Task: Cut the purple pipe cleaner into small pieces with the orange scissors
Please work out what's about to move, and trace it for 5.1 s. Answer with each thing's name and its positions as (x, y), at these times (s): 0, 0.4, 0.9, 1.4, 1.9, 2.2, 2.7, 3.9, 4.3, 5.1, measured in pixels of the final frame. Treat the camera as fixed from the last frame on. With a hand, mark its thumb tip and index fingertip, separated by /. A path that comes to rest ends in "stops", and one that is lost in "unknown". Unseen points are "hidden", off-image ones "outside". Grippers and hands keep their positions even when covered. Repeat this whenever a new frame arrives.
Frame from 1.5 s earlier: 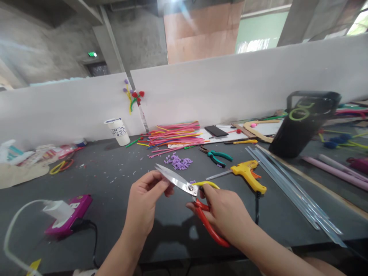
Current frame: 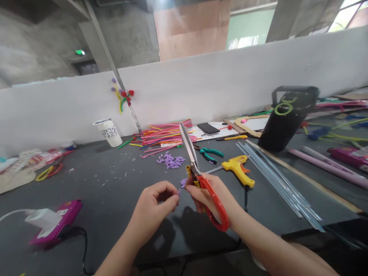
orange and yellow handled scissors: (198, 176) (194, 183) (197, 180) (184, 191) (183, 190) (183, 190) (183, 190) (198, 177) stops
left hand: (178, 196)/(178, 200) (177, 201)/(180, 203) (179, 197)/(179, 199) (162, 184)/(164, 183) (159, 182)/(161, 182) (160, 181)/(162, 183) (160, 182)/(161, 182) (182, 192)/(186, 200) (178, 185)/(179, 207) (185, 193)/(184, 202)
right hand: (186, 188)/(188, 191) (186, 197)/(186, 197) (184, 189)/(186, 190) (173, 205)/(187, 190) (173, 205)/(188, 191) (174, 202)/(187, 192) (174, 201)/(188, 193) (186, 191)/(188, 193) unknown

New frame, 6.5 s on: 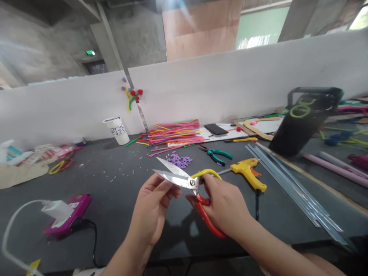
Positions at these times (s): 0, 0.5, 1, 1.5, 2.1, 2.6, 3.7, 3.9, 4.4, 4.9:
orange and yellow handled scissors: (195, 189) (193, 188) (193, 187) (192, 188) (193, 188) (205, 174) (209, 167) (210, 167) (205, 170) (213, 173)
small purple pipe cleaner piece: hidden hidden hidden hidden hidden hidden hidden hidden (181, 172) (198, 189)
left hand: (173, 179)/(173, 178) (171, 179)/(173, 179) (166, 179)/(169, 182) (166, 181)/(169, 182) (166, 177)/(168, 180) (175, 179)/(176, 184) (184, 167)/(187, 170) (188, 165)/(188, 162) (181, 171)/(181, 171) (199, 191)/(197, 198)
right hand: (193, 193)/(200, 187) (192, 193)/(200, 189) (191, 192)/(200, 186) (192, 192)/(201, 186) (193, 192)/(201, 190) (195, 178)/(207, 186) (202, 169)/(209, 177) (202, 169)/(209, 177) (197, 177)/(201, 181) (199, 185)/(200, 187)

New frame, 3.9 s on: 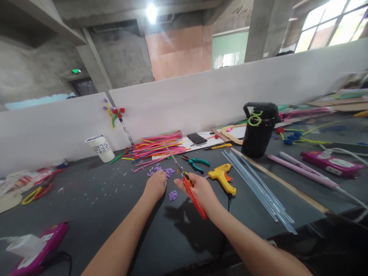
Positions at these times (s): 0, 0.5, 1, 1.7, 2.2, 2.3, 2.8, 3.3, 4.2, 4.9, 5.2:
orange and yellow handled scissors: (184, 178) (179, 181) (182, 185) (175, 193) (168, 204) (168, 205) (169, 204) (168, 204) (167, 205) (163, 212) (163, 203)
small purple pipe cleaner piece: hidden (159, 186) (169, 202) (150, 195) (136, 189) (136, 189) (134, 189) (133, 189) (132, 190) (128, 199) (139, 204)
left hand: (170, 178)/(170, 174) (158, 185)/(159, 185) (170, 203)/(168, 211) (166, 207)/(168, 208) (141, 194)/(141, 193) (139, 194)/(140, 192) (137, 192)/(137, 192) (136, 193)/(137, 191) (134, 193)/(135, 194) (131, 202)/(132, 203) (142, 207)/(143, 211)
right hand: (177, 181)/(185, 188) (171, 190)/(176, 193) (169, 198)/(171, 200) (171, 205)/(171, 203) (162, 219)/(174, 205) (161, 220)/(174, 205) (166, 213)/(178, 207) (165, 214)/(179, 208) (164, 214)/(178, 210) (159, 222)/(170, 215) (157, 217)/(161, 222)

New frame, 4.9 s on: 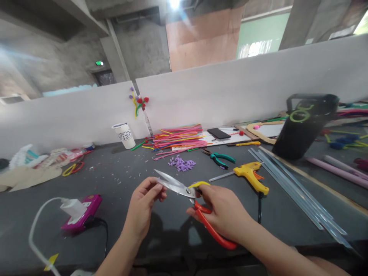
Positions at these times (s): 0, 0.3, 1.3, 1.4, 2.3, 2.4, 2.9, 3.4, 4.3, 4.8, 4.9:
orange and yellow handled scissors: (193, 198) (194, 189) (199, 177) (196, 180) (191, 183) (191, 182) (190, 183) (189, 187) (184, 205) stops
small purple pipe cleaner piece: (160, 181) (172, 187) (186, 198) (185, 200) hidden hidden hidden (165, 184) (149, 186) stops
left hand: (163, 184)/(164, 185) (175, 190)/(175, 194) (186, 201)/(187, 205) (186, 203)/(187, 207) (184, 198)/(186, 199) (184, 202)/(187, 203) (183, 200)/(184, 200) (168, 188)/(168, 188) (152, 189)/(155, 190) stops
right hand: (190, 206)/(200, 202) (188, 201)/(192, 207) (186, 191)/(188, 194) (185, 193)/(186, 195) (184, 194)/(185, 194) (184, 193)/(185, 193) (182, 193)/(184, 195) (187, 197)/(190, 192) (183, 219)/(190, 206) stops

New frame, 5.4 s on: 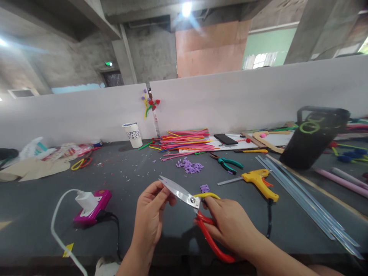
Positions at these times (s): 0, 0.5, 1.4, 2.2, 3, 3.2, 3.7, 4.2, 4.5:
orange and yellow handled scissors: (196, 206) (205, 195) (205, 190) (203, 197) (200, 204) (200, 204) (200, 203) (202, 202) (202, 201)
small purple pipe cleaner piece: (165, 183) (178, 188) hidden (178, 185) (171, 184) (171, 184) (171, 184) (172, 183) (172, 181)
left hand: (170, 187)/(171, 188) (181, 190)/(181, 195) (204, 204)/(204, 204) (180, 187)/(178, 188) (174, 187)/(176, 189) (175, 187)/(176, 190) (174, 186)/(175, 188) stops
right hand: (196, 218)/(205, 211) (198, 204)/(203, 209) (206, 203)/(210, 203) (199, 208)/(207, 201) (199, 212)/(207, 206) stops

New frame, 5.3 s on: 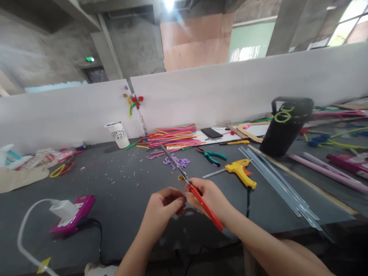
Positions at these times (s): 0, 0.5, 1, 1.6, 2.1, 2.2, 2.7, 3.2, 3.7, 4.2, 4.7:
orange and yellow handled scissors: (190, 186) (189, 187) (185, 198) (185, 197) (184, 198) (185, 198) (185, 198) (192, 184) (195, 178) (189, 184) (191, 187)
small purple pipe cleaner piece: (163, 183) (169, 185) (154, 183) (153, 182) (151, 182) (152, 181) (153, 181) (174, 191) (184, 201) (177, 193) (170, 186)
left hand: (184, 199)/(187, 200) (171, 188)/(171, 189) (156, 183)/(157, 183) (155, 184)/(158, 184) (156, 183)/(158, 184) (155, 184)/(157, 184) (155, 183)/(156, 181) (175, 193)/(175, 195) (185, 202)/(184, 205) (183, 199)/(185, 198) (171, 188)/(171, 189)
right hand: (188, 197)/(189, 198) (183, 198)/(190, 196) (182, 208)/(190, 200) (182, 205)/(192, 199) (182, 204)/(193, 201) (182, 205)/(193, 202) (182, 204)/(195, 203) (182, 192)/(185, 196) (185, 190)/(186, 192) (186, 197)/(188, 197) (185, 196)/(191, 194)

